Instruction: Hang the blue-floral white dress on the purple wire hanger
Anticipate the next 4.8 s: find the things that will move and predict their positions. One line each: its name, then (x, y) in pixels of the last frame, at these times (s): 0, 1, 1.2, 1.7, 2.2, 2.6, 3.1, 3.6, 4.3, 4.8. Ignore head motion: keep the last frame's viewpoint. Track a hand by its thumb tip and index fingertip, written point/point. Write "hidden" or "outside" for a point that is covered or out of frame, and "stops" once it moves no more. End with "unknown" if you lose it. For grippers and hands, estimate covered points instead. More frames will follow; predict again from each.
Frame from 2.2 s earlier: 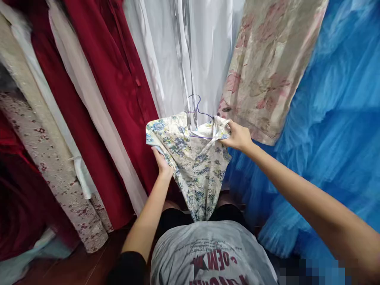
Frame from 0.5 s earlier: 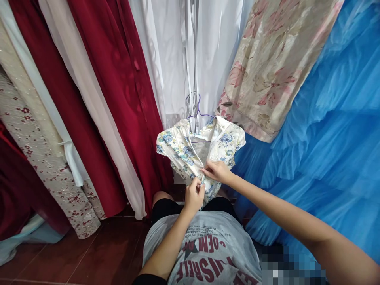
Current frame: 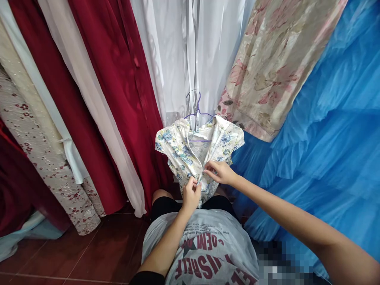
left hand: (199, 184)/(197, 188) (200, 187)/(200, 188) (199, 186)/(199, 188) (200, 186)/(198, 189) (206, 189)/(204, 194) (210, 198)/(210, 202) (202, 116)/(204, 121) (201, 115)/(203, 114) (176, 129)/(174, 122) (174, 129)/(171, 125)
right hand: (205, 173)/(206, 171) (202, 170)/(203, 170) (202, 179)/(200, 176) (204, 172)/(203, 174) (204, 143)/(205, 148) (204, 118)/(201, 123) (208, 120)/(204, 123) (205, 127)/(204, 130) (197, 157)/(196, 157) (197, 172)/(195, 171)

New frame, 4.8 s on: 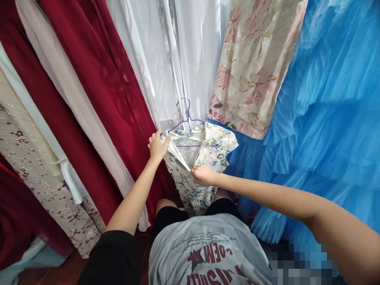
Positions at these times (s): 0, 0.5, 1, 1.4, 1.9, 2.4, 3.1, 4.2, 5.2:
white dress with blue floral print: (197, 166) (199, 168) (203, 170) (209, 180) (206, 199) (189, 166) (196, 167) (192, 167) hidden
left hand: (168, 137)/(165, 134) (159, 144)/(160, 145) unknown
right hand: (196, 177)/(194, 176) (197, 171)/(195, 171) (198, 160)/(203, 162) (210, 193)/(207, 185) (203, 193)/(200, 192) (208, 139)/(206, 133) (220, 134)/(225, 134) (219, 130)/(211, 141) (279, 234)/(213, 196)

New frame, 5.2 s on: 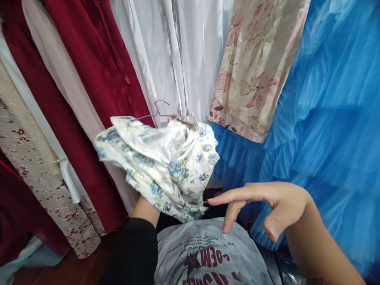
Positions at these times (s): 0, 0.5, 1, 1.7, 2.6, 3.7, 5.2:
white dress with blue floral print: hidden hidden (183, 176) (189, 169) (189, 165) (193, 164) (204, 169)
right hand: (276, 243)/(211, 201) (227, 177)/(208, 182) (189, 176)/(194, 183) (193, 177)/(189, 188) (183, 132)/(177, 140) (185, 158)/(182, 164) (217, 126)/(219, 127)

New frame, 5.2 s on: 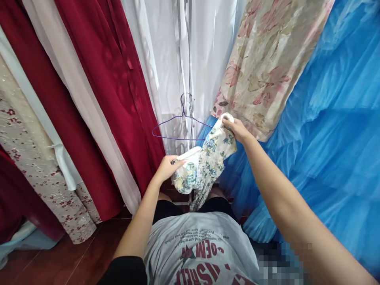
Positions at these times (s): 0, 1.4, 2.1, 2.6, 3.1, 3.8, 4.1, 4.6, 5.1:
white dress with blue floral print: (205, 165) (195, 157) (160, 183) (190, 160) (194, 164) (196, 158) (195, 160) (195, 160) (195, 165)
purple wire hanger: (183, 115) (164, 119) (174, 122) (192, 102) (193, 114) stops
left hand: (186, 162)/(184, 165) (167, 121)/(166, 122) (192, 114)/(192, 118) (167, 141)/(170, 140) (186, 168)/(182, 162) (199, 181)/(198, 183) (197, 184)/(197, 185) (208, 196)/(208, 198) (195, 128)/(199, 120)
right hand: (221, 122)/(222, 123) (213, 104)/(211, 114) (197, 147)/(196, 123) (208, 131)/(215, 112) (204, 160)/(201, 153) (198, 176)/(199, 177) (198, 171)/(193, 167) (203, 124)/(198, 122) (205, 123)/(206, 120)

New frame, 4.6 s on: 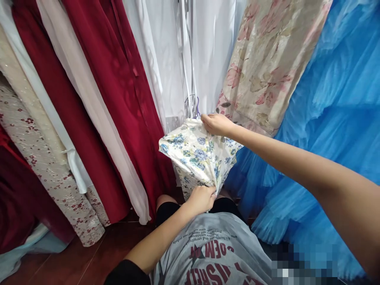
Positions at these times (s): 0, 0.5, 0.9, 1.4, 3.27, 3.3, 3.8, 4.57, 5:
white dress with blue floral print: (200, 160) (201, 164) (201, 164) (201, 162) (217, 179) (220, 184) (208, 181) (196, 168) (205, 162)
left hand: (215, 196)/(215, 197) (200, 129)/(203, 121) (201, 121)/(203, 120) (192, 111)/(194, 114) (211, 153)/(225, 163) (211, 153)/(225, 163) (180, 177)/(177, 177) (177, 130)/(177, 127) (167, 126)/(168, 125)
right hand: (207, 124)/(202, 122) (210, 124)/(210, 120) (210, 125)/(213, 124) (210, 131)/(212, 128) (211, 183)/(212, 182) (212, 187)/(215, 185) (226, 162)/(220, 156) (217, 146)/(214, 143) (233, 129)/(232, 132)

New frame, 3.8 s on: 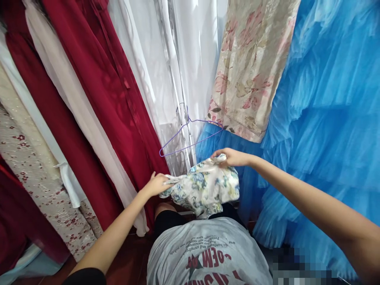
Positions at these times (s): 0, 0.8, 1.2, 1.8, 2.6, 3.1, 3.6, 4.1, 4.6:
white dress with blue floral print: (203, 187) (190, 174) (198, 168) (194, 167) hidden hidden (186, 172) (192, 169) (195, 169)
purple wire hanger: (189, 120) (189, 120) (189, 120) (189, 120) hidden hidden (180, 125) stops
left hand: (175, 185)/(172, 185) (170, 138)/(170, 135) (160, 135)/(161, 134) (157, 144)/(158, 147) unknown
right hand: (219, 167)/(212, 161) (209, 151)/(206, 149) (222, 134)/(222, 137) (216, 136)/(213, 142) (262, 253)/(205, 191) (275, 213)/(227, 195) (234, 194)/(215, 198) (198, 177)/(203, 182) (203, 179)/(209, 184)

